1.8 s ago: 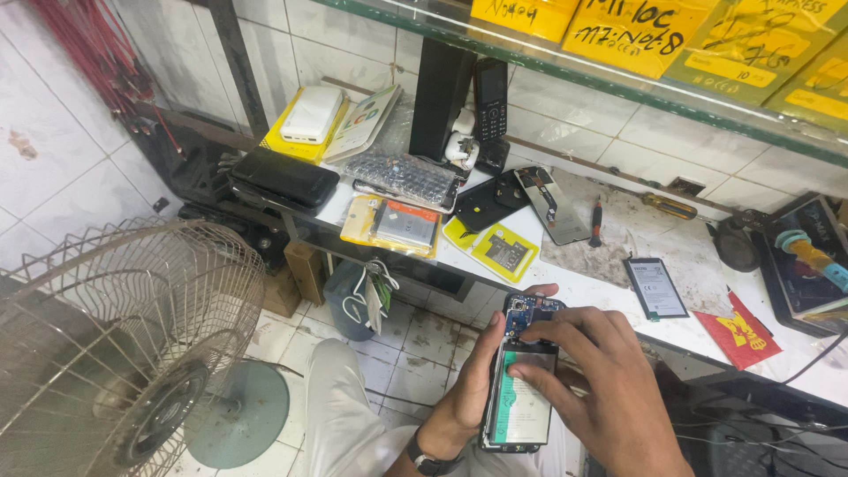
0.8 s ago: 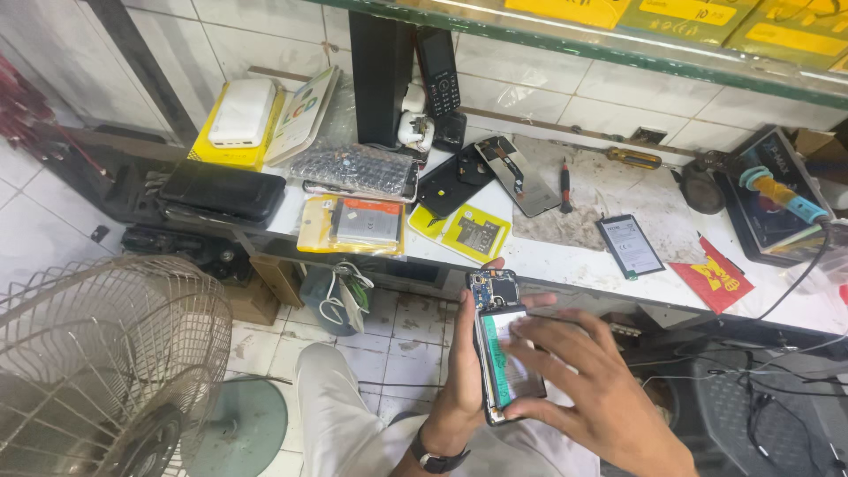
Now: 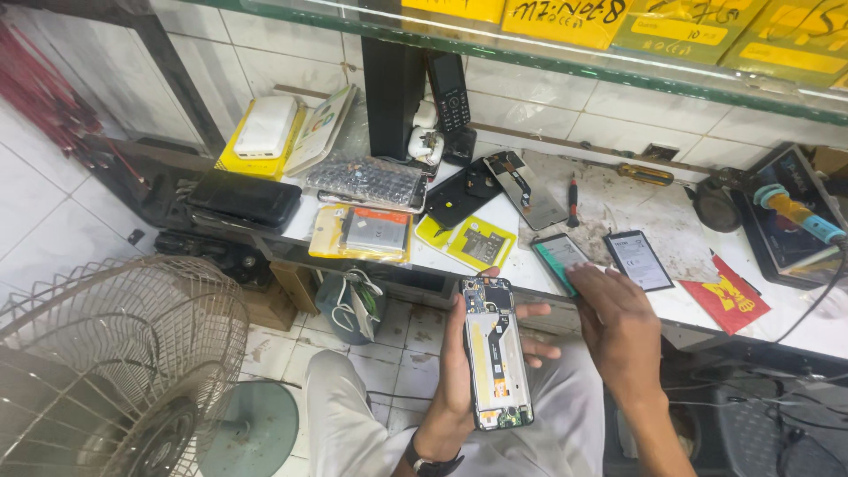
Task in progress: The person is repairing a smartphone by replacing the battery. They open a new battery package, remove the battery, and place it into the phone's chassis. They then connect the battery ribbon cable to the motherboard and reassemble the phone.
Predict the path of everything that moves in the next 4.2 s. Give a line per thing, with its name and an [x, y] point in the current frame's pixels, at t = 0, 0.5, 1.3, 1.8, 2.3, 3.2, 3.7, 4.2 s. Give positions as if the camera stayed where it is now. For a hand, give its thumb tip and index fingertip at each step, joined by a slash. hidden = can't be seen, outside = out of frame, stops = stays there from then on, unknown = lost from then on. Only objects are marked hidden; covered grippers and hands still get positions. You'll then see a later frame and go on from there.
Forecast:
open smartphone chassis: [496, 352] [480, 343] [557, 339] [555, 337] [546, 332] [544, 355] [546, 355] [551, 364]
left hand: [449, 295]/[497, 266] [422, 298]/[468, 257] [533, 326]/[538, 322] [530, 323]/[538, 319] [562, 351]/[540, 290] [506, 330]/[540, 308] [516, 337]/[550, 313] [524, 335]/[556, 319]
right hand: [585, 293]/[579, 265] [563, 360]/[557, 344] [574, 391]/[557, 381] [582, 391]/[560, 378] [562, 396]/[580, 368] [575, 350]/[584, 335] [569, 351]/[582, 334] [578, 360]/[588, 341]

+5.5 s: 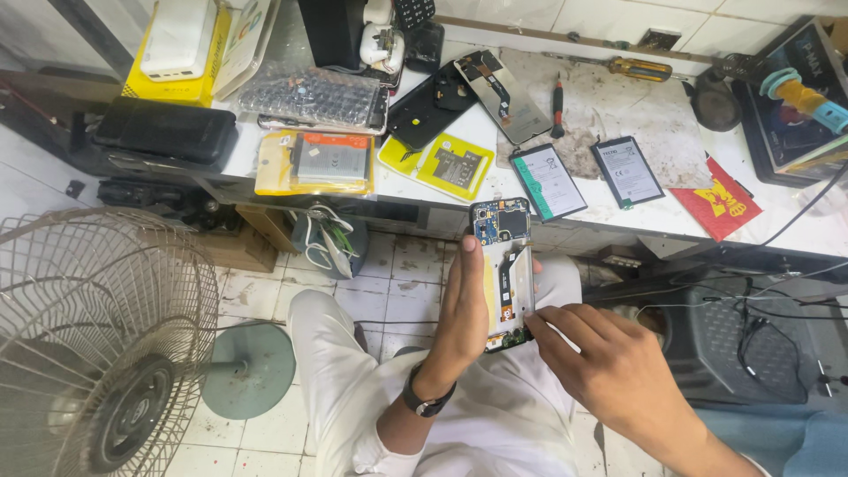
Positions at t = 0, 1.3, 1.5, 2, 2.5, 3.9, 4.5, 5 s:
open smartphone chassis: [505, 274] [500, 274] [507, 268] [538, 269] [524, 261] [514, 261] [509, 264] [504, 260]
left hand: [464, 239]/[524, 259] [460, 238]/[517, 244] [463, 245]/[531, 246] [546, 307]/[508, 202] [539, 286]/[497, 216] [515, 267]/[487, 228] [522, 273]/[493, 232] [518, 272]/[477, 230]
right hand: [549, 352]/[536, 322] [545, 328]/[552, 288] [510, 358]/[558, 263] [568, 354]/[567, 259] [578, 325]/[581, 244] [557, 299]/[588, 294] [552, 297]/[593, 300] [552, 295]/[590, 292]

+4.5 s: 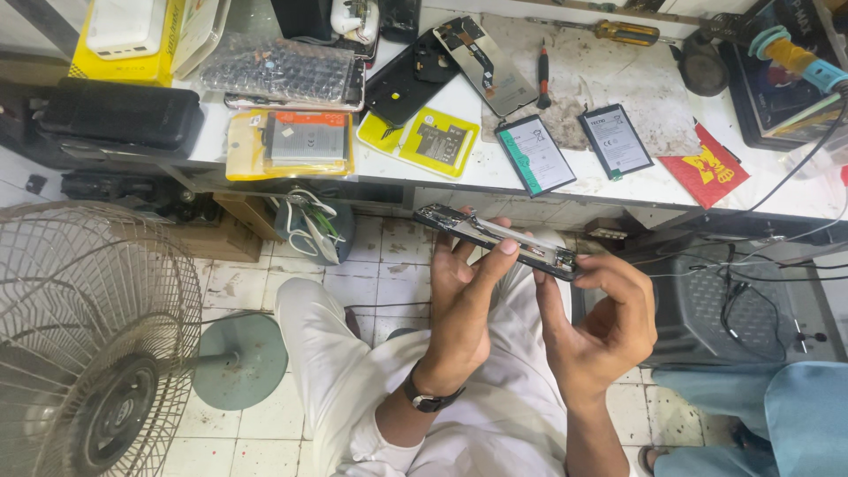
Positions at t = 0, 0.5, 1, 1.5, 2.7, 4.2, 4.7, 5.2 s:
open smartphone chassis: [497, 241] [492, 237] [500, 238] [509, 242] stops
left hand: [510, 250]/[479, 209] [506, 249]/[463, 207] [525, 257]/[462, 211] [533, 254]/[470, 211] [530, 256]/[472, 215] [541, 249]/[477, 215] stops
right hand: [542, 273]/[583, 276] [541, 272]/[581, 267] [536, 263]/[570, 266] [554, 263]/[591, 271] [568, 265]/[593, 268] [594, 281]/[590, 262] [598, 283]/[589, 264] [588, 277]/[585, 260]

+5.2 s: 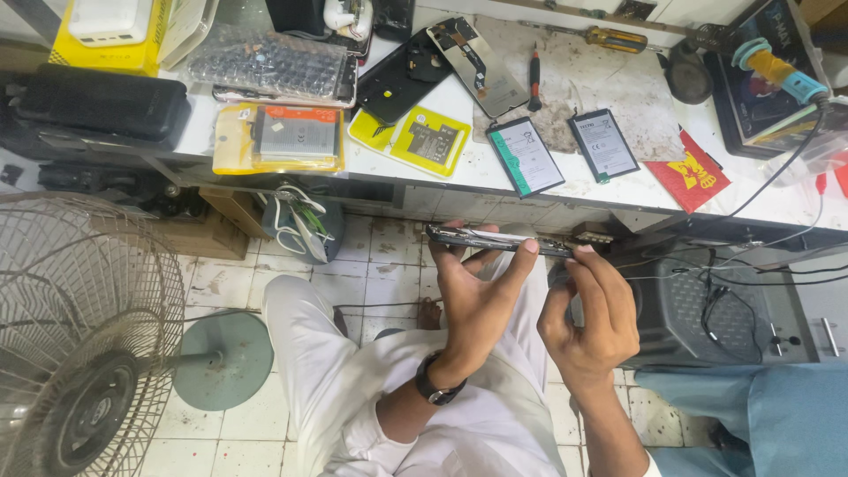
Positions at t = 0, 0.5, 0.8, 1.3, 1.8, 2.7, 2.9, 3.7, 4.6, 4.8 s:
open smartphone chassis: [504, 241] [506, 242] [505, 242] [511, 241] [503, 237] [491, 260] [474, 282] [476, 339] [499, 312] [516, 310]
left hand: [532, 249]/[468, 219] [532, 249]/[473, 218] [532, 248]/[478, 219] [501, 235]/[481, 221] [513, 236]/[479, 216] [508, 260]/[474, 243] [491, 278]/[464, 269] [478, 320]/[475, 333] [473, 333]/[479, 327] [472, 332]/[475, 322]
right hand: [576, 279]/[574, 261] [559, 275]/[558, 261] [546, 273]/[546, 259] [539, 272]/[536, 255] [521, 270]/[520, 250] [514, 295]/[514, 270] [495, 316]/[494, 289] [482, 355]/[480, 340] [513, 330]/[517, 319] [526, 324]/[532, 315]

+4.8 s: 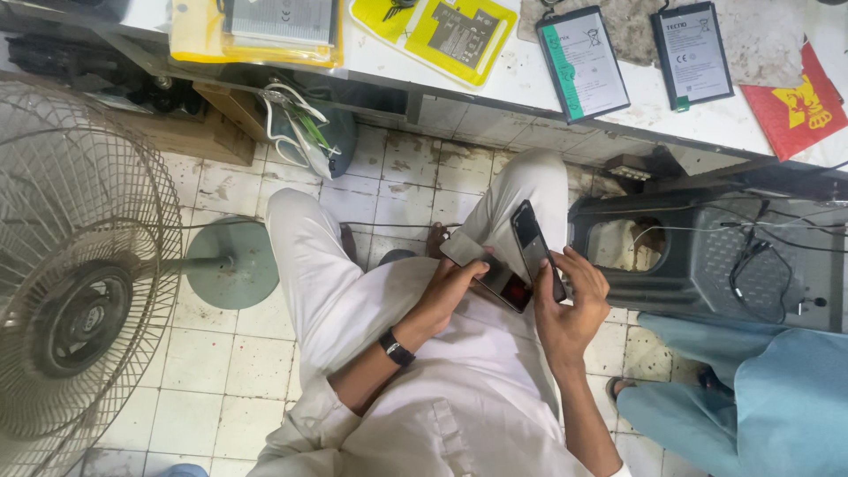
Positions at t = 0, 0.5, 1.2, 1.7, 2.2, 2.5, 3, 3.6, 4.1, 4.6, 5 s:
open smartphone chassis: [537, 249] [509, 258] [507, 262] [495, 272] [507, 265] [511, 256] [509, 249] [513, 250] [516, 246] [646, 201] [796, 80]
silver-backed display panel with ribbon cable: [486, 270] [482, 269] [477, 273] [483, 293] [477, 284] [487, 288] [490, 289] [495, 292] [490, 300] [459, 282] [429, 274]
left hand: [483, 266]/[488, 255] [496, 268]/[495, 254] [487, 271]/[489, 243] [493, 279]/[509, 260] [484, 283]/[497, 255] [497, 281]/[504, 260] [501, 297]/[511, 266] [506, 303]/[512, 270] [506, 298]/[517, 283] [455, 247]/[485, 264] [443, 283]/[452, 242]
right hand: [546, 265]/[554, 256] [523, 284]/[525, 269] [538, 306]/[527, 291] [525, 312]/[520, 305] [533, 307]/[535, 310] [532, 299]/[534, 311] [540, 298]/[536, 295] [534, 294]/[532, 297] [561, 283]/[559, 290] [750, 254]/[755, 251] outside

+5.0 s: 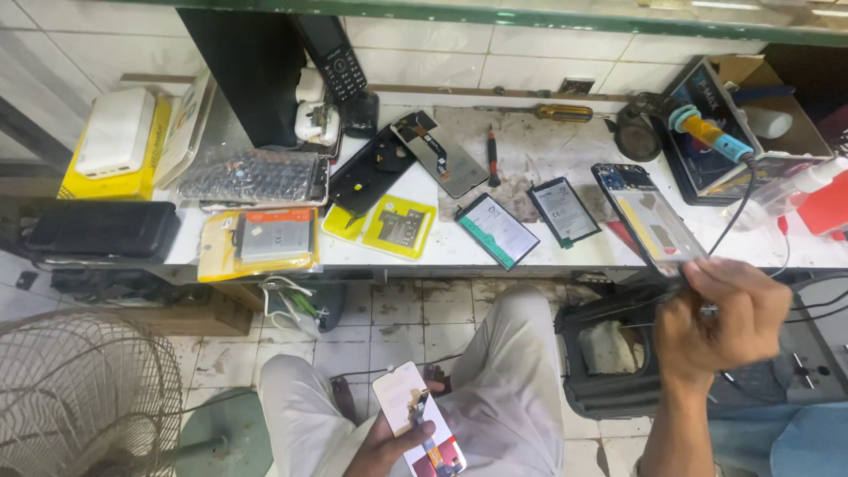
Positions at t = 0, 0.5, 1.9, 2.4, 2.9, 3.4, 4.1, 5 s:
open smartphone chassis: [649, 221] [626, 207] [600, 209] stops
silver-backed display panel with ribbon cable: [419, 421] [440, 392] [458, 413] [656, 362] [736, 404] [700, 343] [658, 289] [637, 260]
red package with yellow crown logo: [623, 236] [623, 236] [623, 236] [623, 236] [678, 238] [717, 225] [576, 254] [540, 379]
left hand: [431, 429]/[436, 386] [454, 374]/[471, 364] [479, 398]/[482, 390] [685, 329]/[661, 306] [692, 275]/[689, 259] [711, 241]/[713, 219] [545, 241]/[538, 231] [570, 417]/[559, 382]
right hand: [701, 277]/[695, 280] [673, 288]/[651, 253] [479, 375]/[476, 371] [650, 397]/[646, 371] [747, 437]/[740, 414] [710, 372]/[697, 354] [665, 322]/[664, 301] [614, 301]/[632, 255]

